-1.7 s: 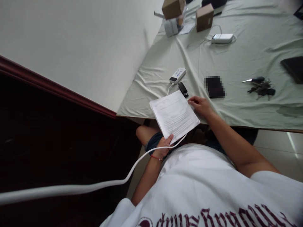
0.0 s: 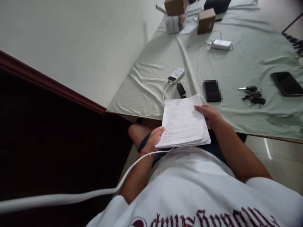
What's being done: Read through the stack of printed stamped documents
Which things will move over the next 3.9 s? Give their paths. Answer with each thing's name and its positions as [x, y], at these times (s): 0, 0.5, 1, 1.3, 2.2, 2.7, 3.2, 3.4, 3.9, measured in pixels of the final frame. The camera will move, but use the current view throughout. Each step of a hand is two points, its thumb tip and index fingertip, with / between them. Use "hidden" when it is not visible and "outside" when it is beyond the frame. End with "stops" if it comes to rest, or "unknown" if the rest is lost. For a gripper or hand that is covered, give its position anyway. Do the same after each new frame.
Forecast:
stack of printed stamped documents: [184, 122] [189, 117] [192, 115] [193, 116] [181, 122] [185, 120] [176, 111] [175, 104] [182, 105]
left hand: [167, 127]/[169, 128] [174, 120]/[175, 122] [176, 116]/[176, 120] [177, 118]/[178, 121] [169, 131]/[170, 132] [176, 135]/[177, 136] unknown
right hand: [193, 107]/[194, 108] [202, 98]/[202, 96] [191, 94]/[181, 91] [189, 97]/[180, 95] [194, 106]/[194, 107] [200, 109]/[198, 109] stops

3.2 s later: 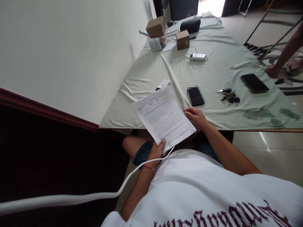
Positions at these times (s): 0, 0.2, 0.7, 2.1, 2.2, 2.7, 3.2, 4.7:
stack of printed stamped documents: [164, 119] [162, 113] [169, 112] [172, 127] [174, 128] [176, 129] [176, 129] [169, 127]
right hand: [185, 113]/[183, 113] [184, 114]/[181, 114] [184, 114]/[183, 115] [184, 112]/[184, 113] [184, 113]/[186, 113] [187, 109]/[190, 111] [187, 110]/[190, 111] [185, 129]/[185, 127]

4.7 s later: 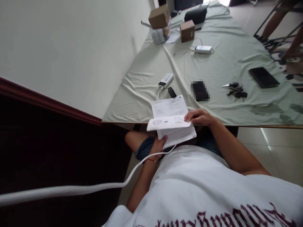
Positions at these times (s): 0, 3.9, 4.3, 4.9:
right hand: [190, 123]/[189, 122] [187, 113]/[185, 101] [187, 113]/[185, 102] [188, 110]/[187, 105]

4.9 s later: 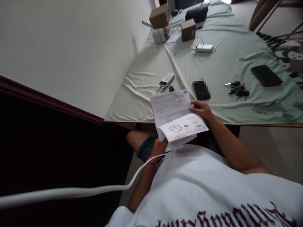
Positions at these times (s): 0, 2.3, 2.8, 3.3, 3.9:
right hand: [189, 109]/[188, 104] [190, 113]/[191, 115] unknown

